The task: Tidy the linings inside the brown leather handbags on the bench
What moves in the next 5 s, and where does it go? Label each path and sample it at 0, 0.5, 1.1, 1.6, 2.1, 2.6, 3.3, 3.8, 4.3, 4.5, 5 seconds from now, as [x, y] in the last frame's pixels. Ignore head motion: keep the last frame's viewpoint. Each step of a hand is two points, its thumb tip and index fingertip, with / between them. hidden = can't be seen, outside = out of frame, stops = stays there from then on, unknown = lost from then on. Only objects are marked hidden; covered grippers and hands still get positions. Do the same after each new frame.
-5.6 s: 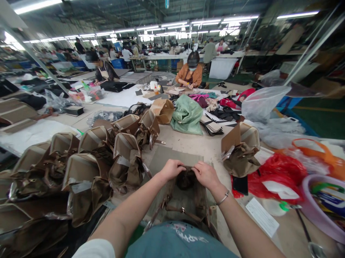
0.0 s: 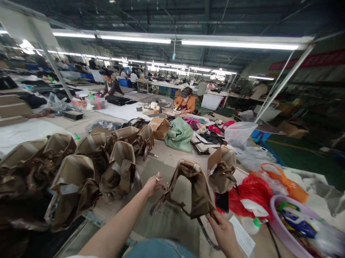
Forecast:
brown leather handbag with olive lining: [190, 189] [190, 192] [183, 185] [181, 189] [179, 196] [176, 195] [178, 193] stops
left hand: [160, 172]/[163, 176] [183, 203]/[174, 173] [174, 180]/[174, 175] [174, 185]/[177, 180] [172, 189]/[174, 179] [173, 185]/[174, 179] [173, 180]/[174, 177] stops
right hand: [207, 215]/[206, 211] [196, 217]/[196, 220] [176, 209]/[175, 222] [176, 193]/[176, 195] [213, 168]/[202, 166] [187, 180]/[190, 179] [190, 180]/[190, 181] [183, 178]/[185, 181] stops

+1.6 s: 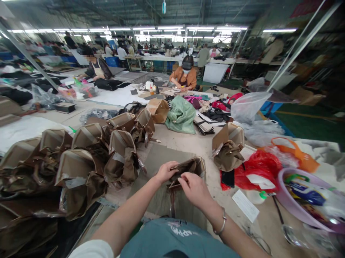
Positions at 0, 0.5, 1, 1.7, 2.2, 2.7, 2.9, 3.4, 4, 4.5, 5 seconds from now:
brown leather handbag with olive lining: [186, 174] [185, 181] [182, 180] [184, 178] [184, 178] [183, 176] [182, 176] [185, 176] [186, 175] [187, 174] [188, 174]
left hand: [178, 171]/[181, 166] [177, 174]/[178, 164] [178, 170]/[178, 164] [177, 166]/[178, 162] [177, 167]/[179, 163] [177, 165]/[178, 161] [177, 167]/[178, 162] [178, 165]/[180, 162] [180, 164]/[176, 166] stops
right hand: [181, 180]/[181, 181] [221, 151]/[208, 150] [191, 164]/[195, 163] [195, 164]/[195, 165] [187, 163]/[190, 166] [188, 161]/[190, 164] [188, 161]/[190, 164] [188, 161]/[190, 163] [189, 160]/[190, 162] [191, 162]/[193, 163] [193, 158]/[195, 160]

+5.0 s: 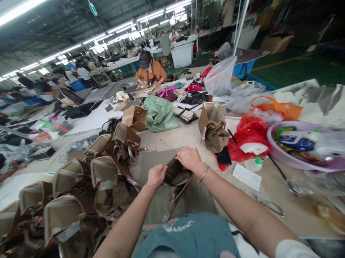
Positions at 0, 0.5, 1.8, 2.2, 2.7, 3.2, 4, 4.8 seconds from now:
left hand: [166, 167]/[164, 174] [166, 167]/[164, 173] [173, 160]/[171, 165] [173, 161]/[172, 165] [177, 155]/[176, 159] [177, 155]/[177, 159] [179, 157]/[180, 154] [182, 153]/[183, 152]
right hand: [176, 158]/[180, 158] [176, 157]/[179, 155] [182, 155]/[182, 152] [181, 154]/[182, 155] [181, 156]/[182, 152] [185, 154]/[187, 156] [185, 152]/[186, 153] [195, 158]/[198, 152]

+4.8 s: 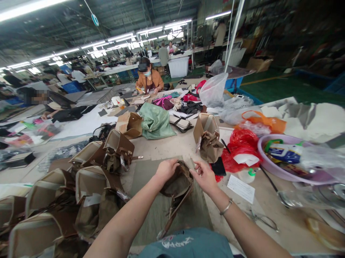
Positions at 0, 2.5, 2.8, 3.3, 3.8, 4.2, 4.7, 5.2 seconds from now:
brown leather handbag with olive lining: [177, 184] [182, 221] [188, 209] [186, 205] stops
left hand: [178, 164]/[178, 163] [174, 206]/[172, 197] [189, 200]/[188, 189] [187, 188]/[186, 189] [186, 186]/[184, 189] stops

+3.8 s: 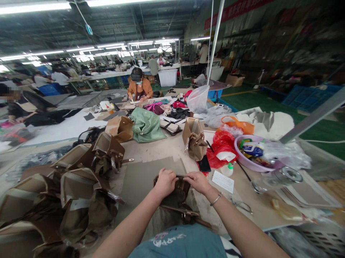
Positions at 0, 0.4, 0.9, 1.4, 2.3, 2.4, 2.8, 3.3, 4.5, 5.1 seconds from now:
right hand: [185, 178]/[184, 180] [185, 180]/[183, 177] [187, 179]/[184, 179] [182, 181]/[179, 175] [181, 177]/[179, 178] [181, 177]/[179, 176] [175, 176]/[173, 173] [198, 167]/[200, 165] [178, 179]/[178, 181] [177, 181]/[179, 183]

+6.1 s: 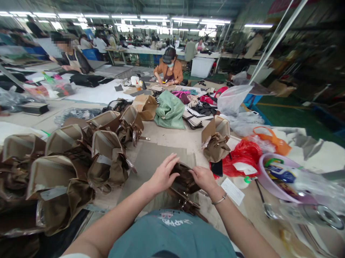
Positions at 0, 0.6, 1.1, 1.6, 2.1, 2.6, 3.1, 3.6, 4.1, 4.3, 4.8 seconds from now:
brown leather handbag with olive lining: [184, 183] [191, 183] [191, 182] [192, 182] [190, 182] [190, 182] [191, 183] [189, 182] [189, 181] stops
left hand: [176, 173]/[178, 159] [189, 168]/[187, 163] [185, 163]/[185, 164] [185, 163]/[186, 163] [185, 161]/[184, 161] [186, 162]/[185, 163] [187, 165]/[186, 163] [186, 163]/[185, 162] [187, 160]/[185, 159] stops
right hand: [191, 170]/[194, 174] [201, 175]/[203, 180] [202, 173]/[205, 178] [197, 175]/[199, 168] [195, 169]/[198, 173] [195, 172]/[197, 170] [198, 169]/[201, 174] [194, 168]/[195, 162] [194, 164]/[196, 168] [193, 164]/[196, 169] [191, 164]/[191, 161]

